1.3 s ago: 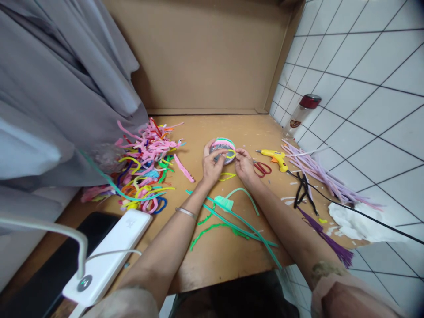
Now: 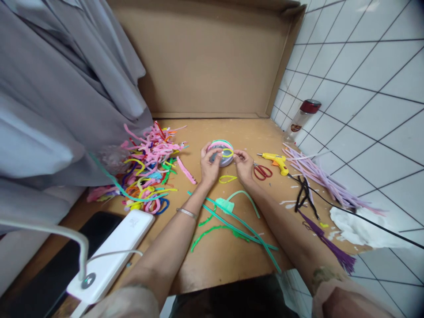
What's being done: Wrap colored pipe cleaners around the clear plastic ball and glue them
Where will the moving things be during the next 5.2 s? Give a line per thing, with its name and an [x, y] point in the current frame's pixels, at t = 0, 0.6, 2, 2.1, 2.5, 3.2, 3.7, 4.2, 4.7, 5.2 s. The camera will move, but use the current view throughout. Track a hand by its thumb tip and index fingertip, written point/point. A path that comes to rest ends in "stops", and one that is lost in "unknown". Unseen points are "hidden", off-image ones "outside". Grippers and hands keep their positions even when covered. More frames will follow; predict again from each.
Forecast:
left hand: [222, 152]/[221, 151] [221, 154]/[221, 151] [223, 155]/[219, 147] [223, 154]/[220, 148] [223, 152]/[218, 148] [216, 151]/[210, 144] [217, 151]/[213, 146] [219, 152]/[216, 146] stops
right hand: [233, 154]/[233, 153] [233, 154]/[233, 153] [228, 157]/[220, 152] [228, 156]/[220, 152] [227, 156]/[221, 152] [239, 148]/[241, 158] [231, 148]/[235, 155] stops

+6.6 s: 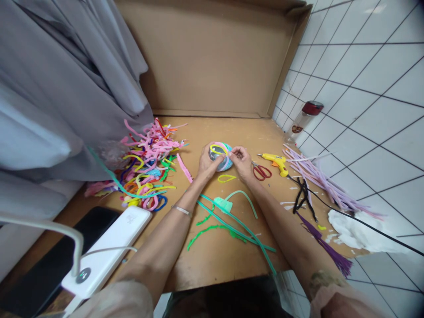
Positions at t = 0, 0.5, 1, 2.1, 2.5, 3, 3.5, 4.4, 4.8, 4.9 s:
left hand: [225, 155]/[216, 144] [223, 153]/[215, 147] [225, 153]/[215, 147] [225, 153]/[214, 146] [225, 153]/[216, 147] [221, 150]/[216, 148] [218, 149]/[213, 148] [212, 150]/[212, 153] stops

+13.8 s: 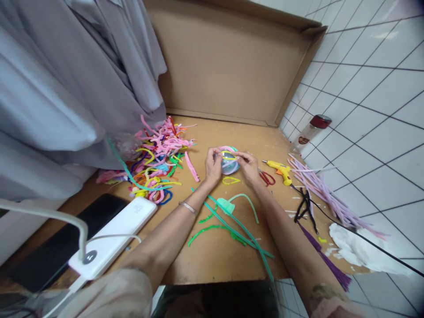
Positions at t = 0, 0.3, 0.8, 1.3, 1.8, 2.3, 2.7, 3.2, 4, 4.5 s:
right hand: [236, 157]/[232, 156] [236, 158]/[230, 157] [237, 158]/[237, 152] [238, 157]/[239, 154] [238, 159]/[241, 153] [239, 159]/[240, 154] [239, 159]/[241, 154] [239, 160]/[242, 155] [240, 159]/[236, 155] [241, 159]/[235, 157]

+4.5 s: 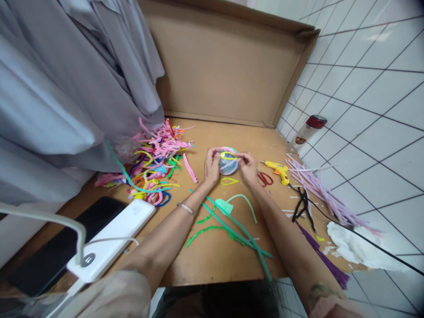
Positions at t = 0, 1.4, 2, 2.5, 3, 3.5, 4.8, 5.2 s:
left hand: [218, 153]/[221, 152] [221, 155]/[220, 153] [218, 154]/[216, 151] [219, 155]/[217, 151] [219, 155]/[218, 151] [219, 154]/[217, 151] [231, 161]/[228, 158] [230, 160]/[229, 156]

